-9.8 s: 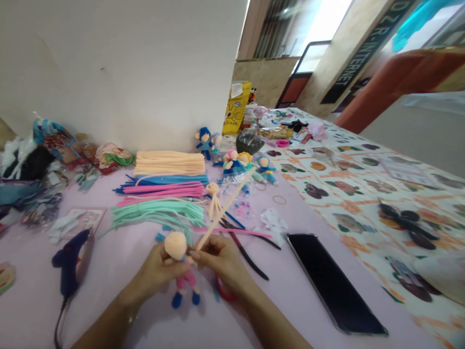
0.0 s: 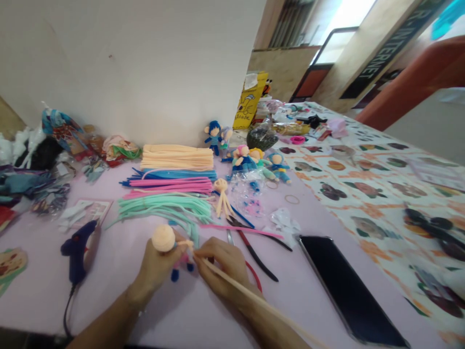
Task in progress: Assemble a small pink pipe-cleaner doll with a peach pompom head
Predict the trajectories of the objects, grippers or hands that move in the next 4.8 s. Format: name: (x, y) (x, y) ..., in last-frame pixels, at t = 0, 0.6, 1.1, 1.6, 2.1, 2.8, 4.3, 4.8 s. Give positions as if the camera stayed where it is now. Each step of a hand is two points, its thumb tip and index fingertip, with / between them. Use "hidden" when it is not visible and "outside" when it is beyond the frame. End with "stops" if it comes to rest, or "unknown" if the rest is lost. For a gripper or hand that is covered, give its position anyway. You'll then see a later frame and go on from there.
pink pipe-cleaner doll with peach head: (174, 253) (179, 259) (184, 267) (179, 260) (177, 258) (171, 252) (183, 265) (184, 267)
long peach pipe cleaner: (258, 301) (235, 235) (229, 229) (262, 277) (261, 279) (246, 301) (224, 224) (226, 221)
left hand: (188, 243)/(184, 248) (197, 257)/(192, 261) (200, 263)/(192, 266) (194, 251)/(188, 256) (192, 248)/(190, 251) (187, 243)/(186, 246) (199, 256)/(195, 258) (184, 245)/(190, 255)
right hand: (197, 253)/(195, 260) (197, 248)/(200, 258) (201, 251)/(205, 248) (198, 249)/(201, 263) (197, 250)/(197, 262) (206, 256)/(198, 264) (197, 244)/(203, 249) (198, 241)/(202, 247)

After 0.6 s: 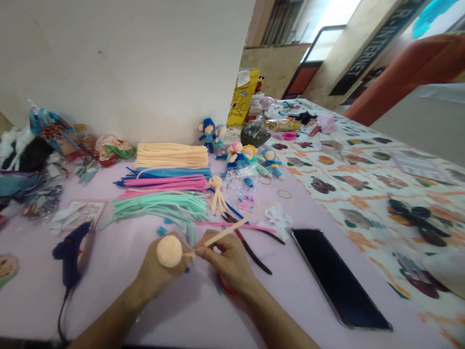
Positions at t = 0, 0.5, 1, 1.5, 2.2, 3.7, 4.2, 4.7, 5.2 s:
pink pipe-cleaner doll with peach head: (175, 257) (180, 265) (175, 257) (172, 256) (167, 250) (178, 263) stops
long peach pipe cleaner: (229, 231) (223, 225) (255, 270) (254, 273) (240, 295) (219, 220) (221, 218) (219, 215) (219, 211)
left hand: (193, 254)/(187, 258) (195, 259)/(188, 263) (189, 248)/(184, 253) (187, 246)/(186, 249) (182, 240)/(182, 244) (195, 253)/(190, 256) (179, 243)/(186, 252) (176, 238)/(194, 252) (178, 242)/(194, 246)
right hand: (192, 246)/(195, 255) (196, 248)/(200, 245) (194, 246)/(197, 260) (192, 247)/(192, 259) (201, 253)/(193, 261) (192, 241)/(198, 246) (193, 238)/(197, 244) (195, 235)/(198, 241) (195, 234)/(195, 236)

